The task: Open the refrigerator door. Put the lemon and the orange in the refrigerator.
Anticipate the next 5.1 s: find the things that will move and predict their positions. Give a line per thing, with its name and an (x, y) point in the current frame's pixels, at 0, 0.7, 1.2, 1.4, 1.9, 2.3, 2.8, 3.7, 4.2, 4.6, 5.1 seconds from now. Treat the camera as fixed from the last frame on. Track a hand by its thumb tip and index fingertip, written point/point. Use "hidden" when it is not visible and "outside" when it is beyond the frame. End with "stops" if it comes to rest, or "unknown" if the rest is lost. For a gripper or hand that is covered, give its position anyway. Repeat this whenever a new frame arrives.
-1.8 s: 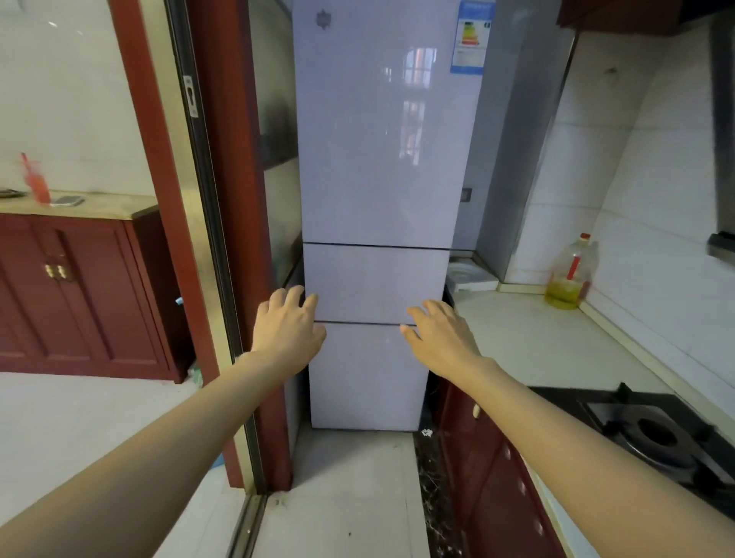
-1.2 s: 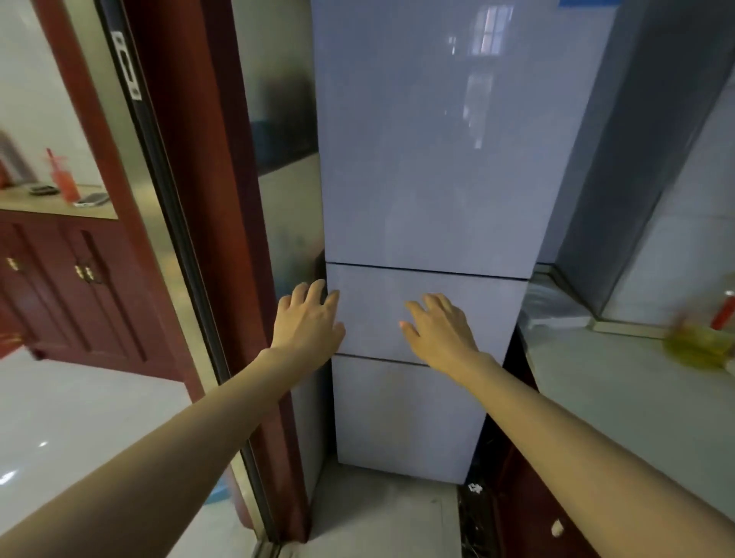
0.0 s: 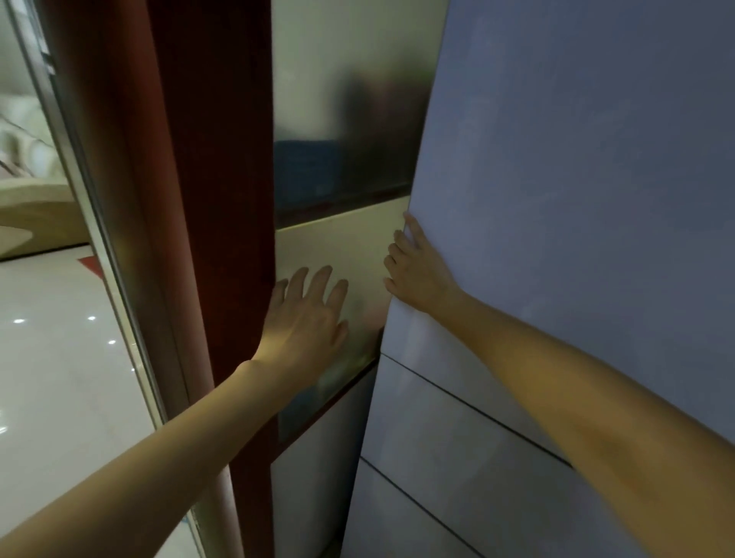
upper refrigerator door: (574, 196) (579, 255) outside hidden hidden hidden hidden hidden hidden hidden hidden
left hand: (350, 312)/(346, 267) (279, 420)/(285, 365) (158, 547)/(179, 441) outside unknown
right hand: (403, 290)/(409, 267) (346, 333)/(368, 314) (300, 526)/(313, 442) outside unknown

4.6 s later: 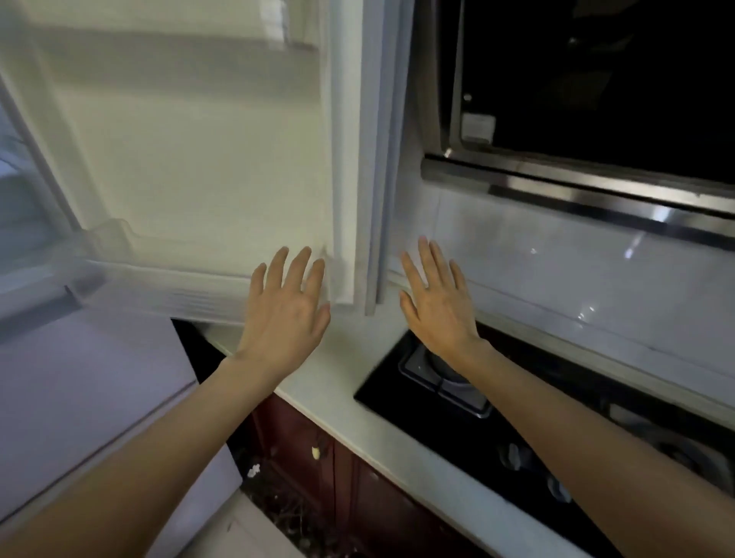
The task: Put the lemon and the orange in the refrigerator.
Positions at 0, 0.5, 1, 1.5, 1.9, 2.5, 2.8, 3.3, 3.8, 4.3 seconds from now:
left hand: (321, 305)/(312, 264) (503, 477)/(492, 433) outside outside outside outside outside outside outside outside
right hand: (405, 293)/(410, 254) (665, 504)/(657, 481) unknown

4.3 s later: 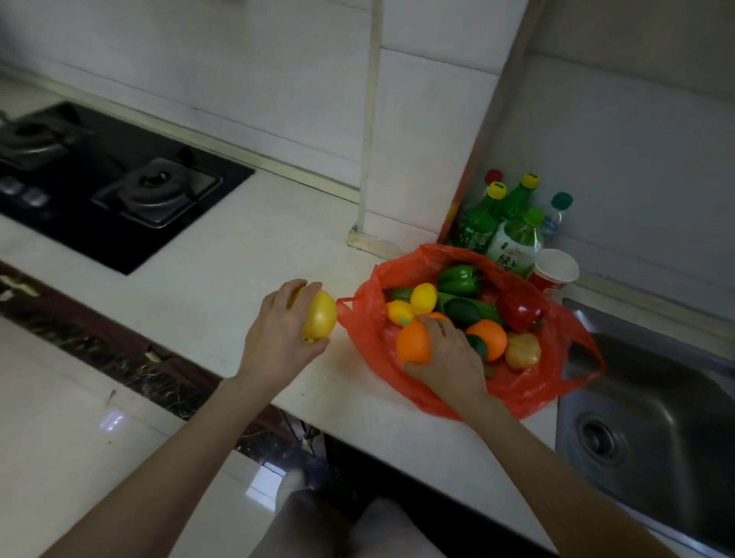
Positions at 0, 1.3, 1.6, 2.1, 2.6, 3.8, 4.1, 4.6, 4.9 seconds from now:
large round yellow lemon: (316, 314) outside outside outside outside outside outside outside outside
orange: (418, 344) outside outside outside outside outside outside outside outside
right hand: (402, 362)/(421, 312) outside outside outside outside outside outside outside outside

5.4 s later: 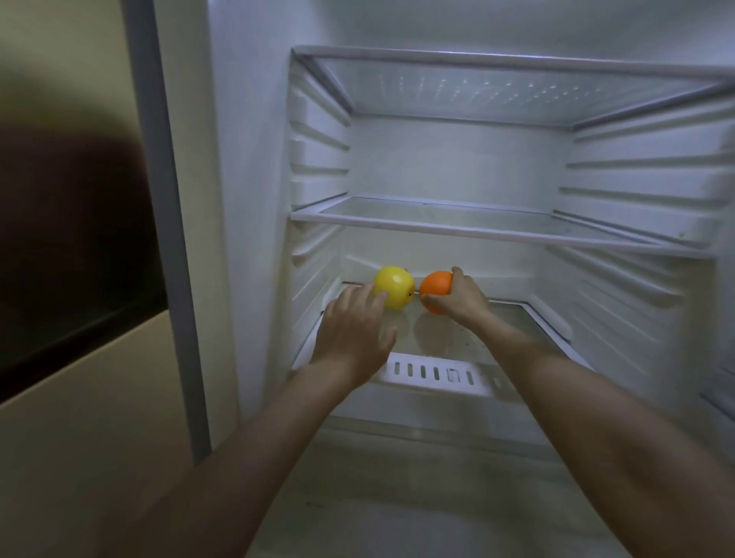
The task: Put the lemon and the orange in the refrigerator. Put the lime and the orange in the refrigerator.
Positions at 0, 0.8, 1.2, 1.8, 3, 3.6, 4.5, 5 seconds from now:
left hand: (394, 324)/(380, 301) (385, 402)/(375, 361) (422, 511)/(416, 448) unknown
right hand: (424, 297)/(454, 268) (486, 370)/(491, 346) (568, 516)/(572, 476) unknown

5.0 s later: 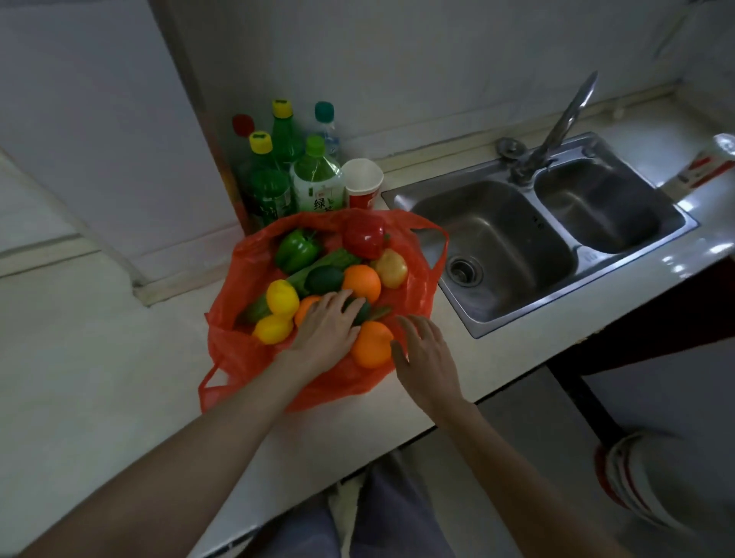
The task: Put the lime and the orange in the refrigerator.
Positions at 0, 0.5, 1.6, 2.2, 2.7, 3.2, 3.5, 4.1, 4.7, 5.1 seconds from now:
dark green lime: (358, 311) (356, 316) (105, 454) hidden hidden hidden hidden hidden hidden hidden
orange: (372, 344) (372, 344) (246, 365) hidden hidden hidden hidden hidden hidden hidden
left hand: (358, 323)/(360, 292) (342, 335)/(359, 307) (132, 470)/(78, 439) unknown
right hand: (394, 341)/(397, 317) (388, 330)/(383, 310) (238, 408)/(221, 342) unknown

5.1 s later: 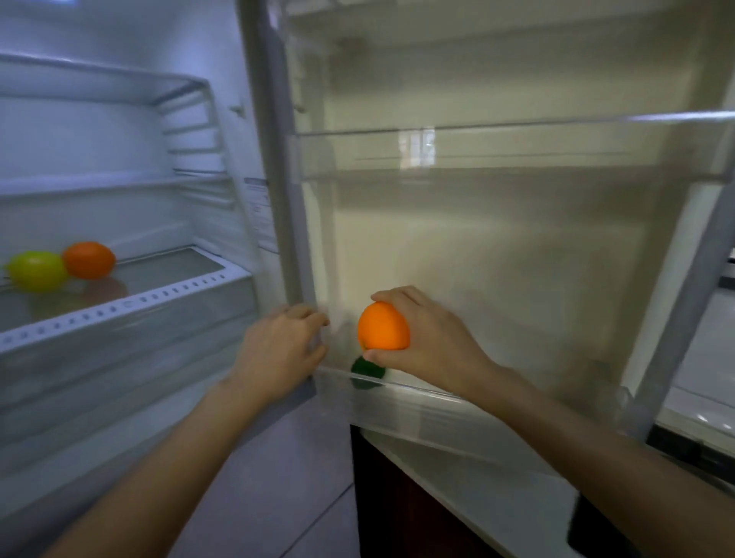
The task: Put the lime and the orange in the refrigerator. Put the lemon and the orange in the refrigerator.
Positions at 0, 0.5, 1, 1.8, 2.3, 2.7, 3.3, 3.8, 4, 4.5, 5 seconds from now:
orange: (384, 329) (120, 286) (127, 248) (136, 250) (140, 253) (140, 253) (140, 253) hidden hidden hidden hidden
left hand: (330, 338)/(327, 325) (72, 366)/(48, 339) (51, 297)/(33, 286) (75, 286)/(55, 282) (81, 310)/(62, 297) (174, 368)/(161, 341) (541, 464)/(503, 412) outside unknown
right hand: (362, 355)/(370, 292) (92, 313)/(101, 253) (108, 263)/(119, 232) (120, 261)/(136, 226) (135, 274)/(152, 256) (236, 324)/(245, 306) (690, 470)/(667, 413) unknown

